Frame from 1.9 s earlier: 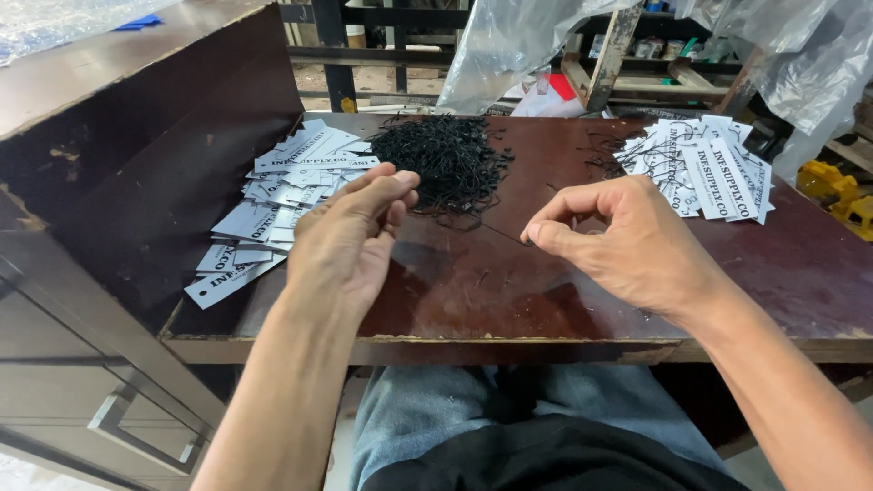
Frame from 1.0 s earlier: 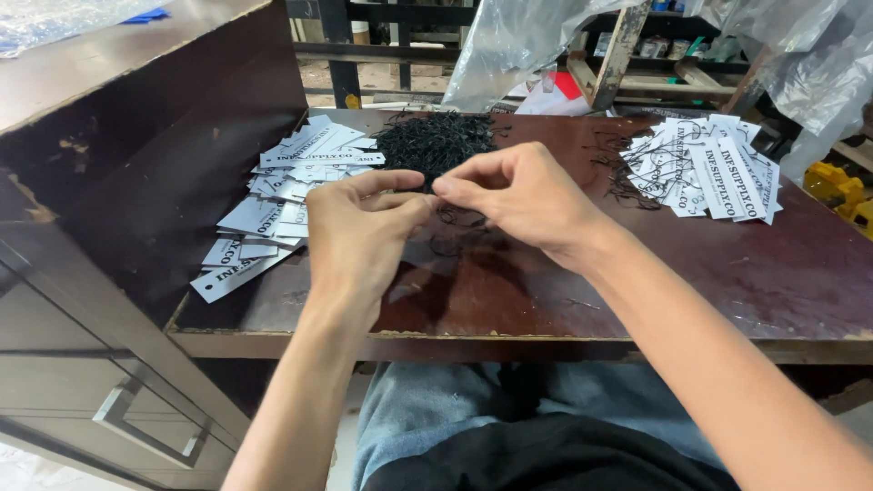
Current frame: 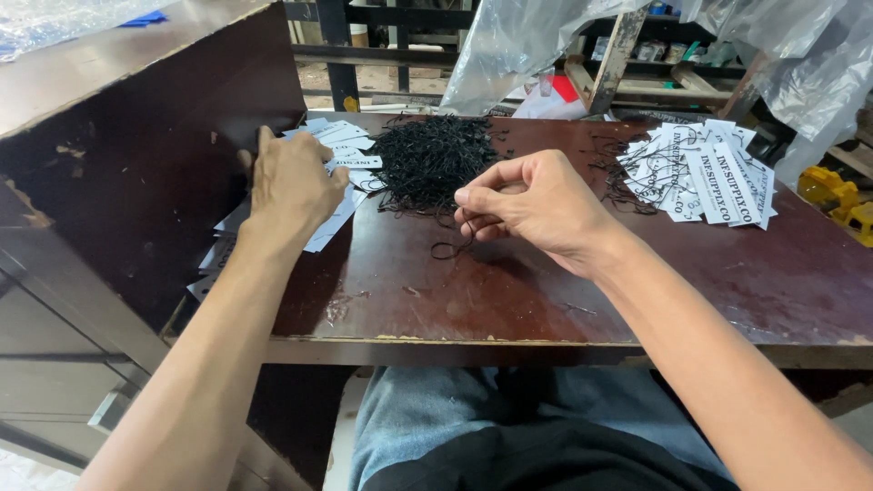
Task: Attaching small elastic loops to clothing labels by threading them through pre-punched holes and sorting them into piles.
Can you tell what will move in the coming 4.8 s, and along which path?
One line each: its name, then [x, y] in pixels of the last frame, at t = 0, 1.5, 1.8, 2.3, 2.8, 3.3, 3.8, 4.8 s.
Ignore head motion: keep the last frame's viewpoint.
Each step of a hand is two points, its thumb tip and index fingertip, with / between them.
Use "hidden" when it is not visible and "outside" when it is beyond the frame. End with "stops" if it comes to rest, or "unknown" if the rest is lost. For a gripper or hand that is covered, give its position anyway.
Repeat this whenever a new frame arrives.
white printed clothing label: hidden [435, 213] [442, 210] [456, 201] [450, 208] [491, 177] [551, 177] [629, 162]
black elastic string loop: [452, 241] [444, 256] [444, 256] [445, 252] [444, 248] [457, 221] [450, 204] [585, 170]
left hand: [335, 174]/[327, 155] [416, 216]/[419, 207] [418, 212]/[427, 203] [441, 238]/[438, 214] [450, 230]/[445, 208] [431, 222]/[431, 197] [391, 201]/[385, 191] [457, 224]/[448, 213]
right hand: [458, 200]/[454, 202] [448, 243]/[437, 220] [444, 243]/[446, 218] [443, 244]/[452, 216] [440, 243]/[436, 206] [485, 202]/[500, 179] [544, 174]/[559, 145] [635, 177]/[668, 173]

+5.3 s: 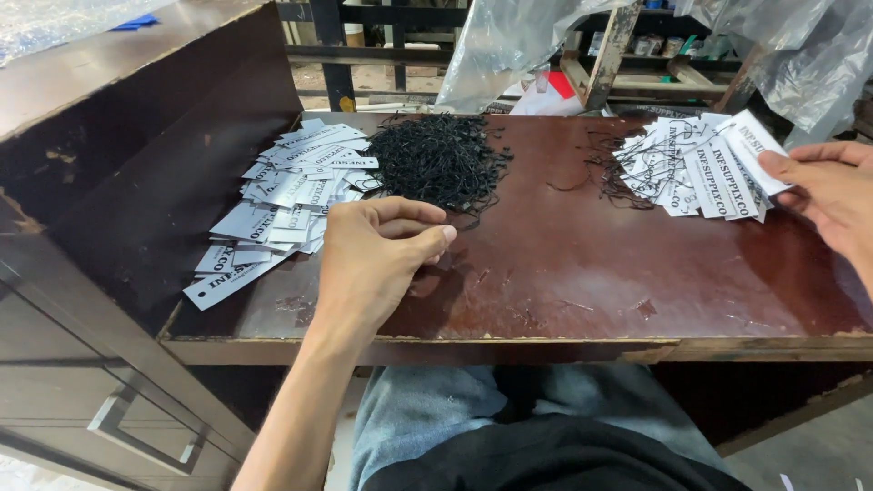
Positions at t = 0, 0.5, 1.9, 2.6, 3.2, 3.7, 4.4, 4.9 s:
white printed clothing label: [758, 154] [762, 179] stops
black elastic string loop: hidden hidden [457, 204] [469, 186] [501, 198] [495, 215] [439, 262] [420, 263]
left hand: [453, 228]/[452, 228] [439, 220]/[439, 218] [451, 209]/[447, 191] [410, 208]/[421, 192] [502, 228]/[503, 218] [415, 241]/[423, 236] [389, 253]/[397, 251] [399, 246]/[410, 204]
right hand: [764, 156]/[795, 155] [751, 146]/[767, 154] [457, 183]/[457, 182] [523, 181]/[516, 171] [527, 185]/[519, 168] [561, 201]/[557, 193] [465, 201]/[440, 180] [404, 254]/[393, 237]

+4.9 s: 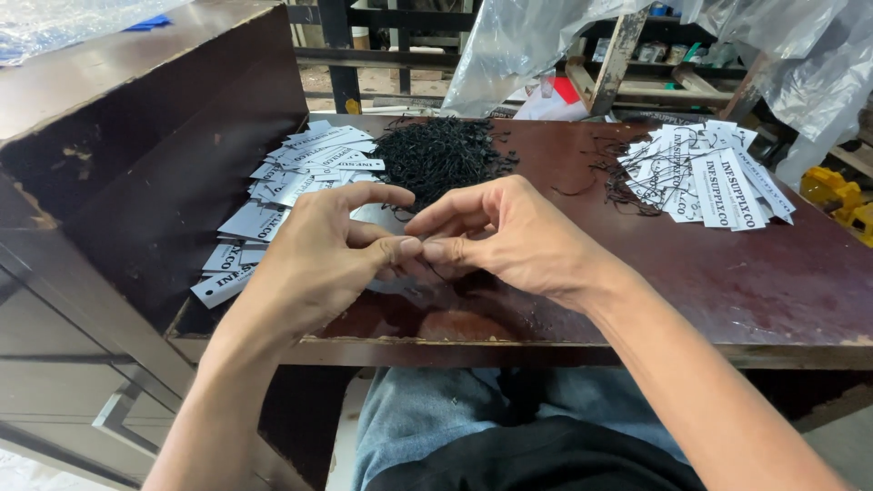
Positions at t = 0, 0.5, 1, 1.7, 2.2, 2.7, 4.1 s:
white printed clothing label: hidden hidden hidden hidden hidden [418, 229] [440, 262]
black elastic string loop: [428, 265] [432, 260] [456, 262] [462, 263] [462, 265] [468, 261] [471, 245]
left hand: [408, 247]/[418, 206] [433, 229]/[428, 197] [350, 155]/[337, 141] [326, 171]/[314, 164] [307, 182]/[301, 159] [444, 219]/[407, 194] [452, 220]/[458, 207]
right hand: [413, 256]/[402, 239] [415, 249]/[404, 249] [449, 238]/[442, 229] [460, 229]/[448, 219] [454, 232]/[449, 221] [461, 220]/[456, 211] [446, 220]/[443, 210]

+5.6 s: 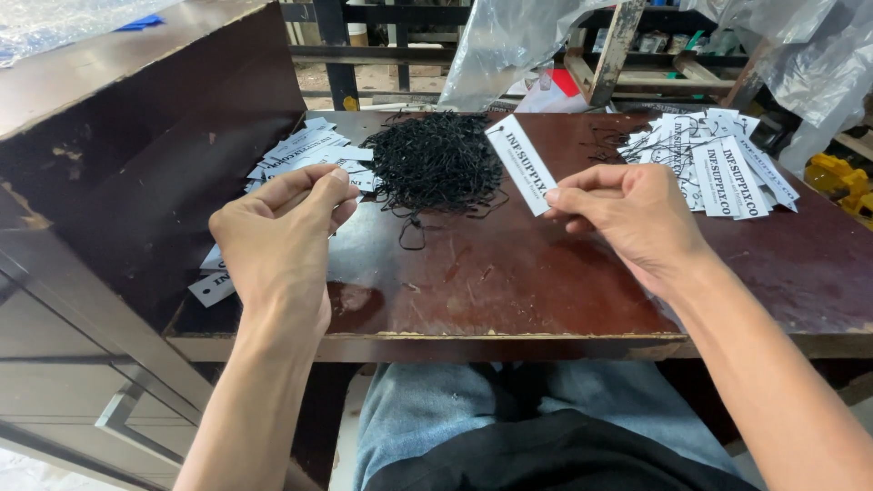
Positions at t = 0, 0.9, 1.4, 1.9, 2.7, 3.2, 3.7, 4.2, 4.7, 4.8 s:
white printed clothing label: [522, 165] [634, 130] [734, 144] [730, 152] [721, 169] stops
black elastic string loop: [434, 153] [606, 135] hidden hidden hidden hidden hidden hidden hidden hidden
black elastic string loop: hidden hidden hidden hidden [469, 215] [471, 216] [489, 233] [477, 236] [464, 237] [462, 236]
left hand: [347, 174]/[336, 164] [439, 233]/[441, 230] [435, 234]/[440, 235] [432, 222]/[441, 231] [401, 228]/[411, 232] [415, 224]/[424, 223] [488, 221]/[486, 185] [472, 210]/[476, 193] [466, 226]/[466, 206] [463, 221]/[466, 207]
right hand: [547, 200]/[545, 192] [647, 178]/[652, 175] [741, 156]/[750, 169] [618, 182]/[622, 183] [482, 218]/[475, 218] [476, 210]/[480, 224] [470, 193]/[472, 217] [465, 194]/[458, 221] [459, 198]/[457, 220] [453, 199]/[452, 221]

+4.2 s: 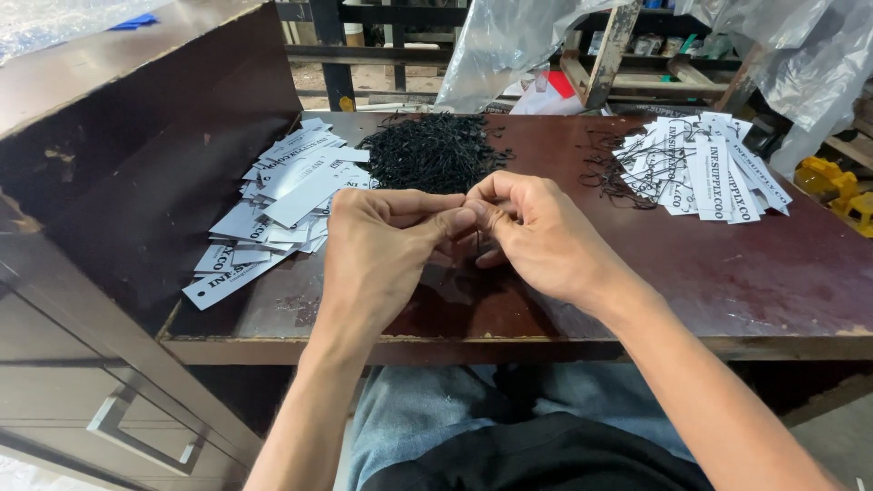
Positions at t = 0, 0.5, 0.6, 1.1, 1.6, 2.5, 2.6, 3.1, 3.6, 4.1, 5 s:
white printed clothing label: hidden hidden hidden hidden hidden hidden hidden hidden hidden [410, 170] [455, 209]
black elastic string loop: [475, 239] [462, 239] [460, 238] [442, 213] [465, 210] [442, 198] [459, 261] [461, 262] [465, 267] [464, 264] [471, 262]
left hand: [470, 213]/[474, 196] [464, 228]/[464, 209] [460, 224]/[464, 209] [402, 172]/[396, 170] [428, 201]/[437, 206] [399, 167]/[389, 162] [345, 179]/[336, 154] [310, 203]/[303, 179] [284, 179]/[297, 218] [397, 172]/[411, 167] [451, 214]/[464, 180]
right hand: [463, 196]/[456, 224] [457, 200]/[455, 222] [451, 201]/[449, 223] [468, 218]/[474, 213] [520, 193]/[504, 182] [464, 185]/[461, 189] [471, 181]/[468, 182] [485, 178]/[480, 173] [484, 183]/[478, 180] [477, 184]/[472, 181] [476, 182]/[471, 172]

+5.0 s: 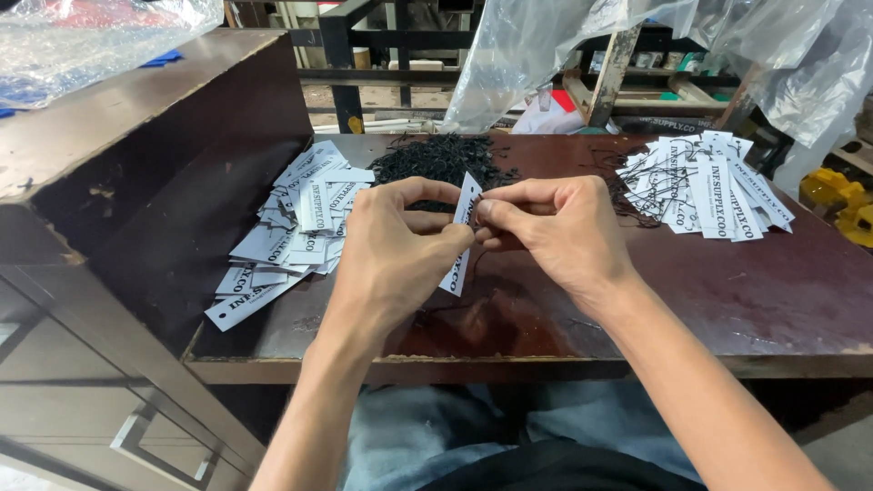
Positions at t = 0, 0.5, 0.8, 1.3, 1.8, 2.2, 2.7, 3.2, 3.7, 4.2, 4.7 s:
white printed clothing label: [462, 235] [469, 236] [466, 232] [472, 228] [480, 218] [482, 240] [475, 247] [477, 256] [460, 223] [472, 209] [510, 183]
black elastic string loop: [479, 284] [482, 277] [480, 275] [480, 276] [484, 270] [494, 260] [487, 209] [476, 210] [429, 272] [418, 231] [427, 177]
left hand: [459, 241]/[471, 207] [463, 247]/[480, 209] [460, 244]/[481, 206] [463, 240]/[481, 206] [477, 251]/[488, 214] [472, 222]/[471, 197] [461, 215]/[478, 184] [455, 215]/[474, 207] [428, 187]/[443, 182] [397, 197]/[409, 201] [350, 203]/[360, 205]
right hand: [482, 208]/[478, 197] [489, 205]/[483, 199] [479, 205]/[475, 200] [480, 197]/[484, 191] [491, 185]/[488, 194] [506, 187]/[493, 187] [492, 195]/[478, 193] [477, 204]/[463, 208] [462, 253]/[470, 227] [490, 237]/[499, 227] [534, 209]/[540, 205]

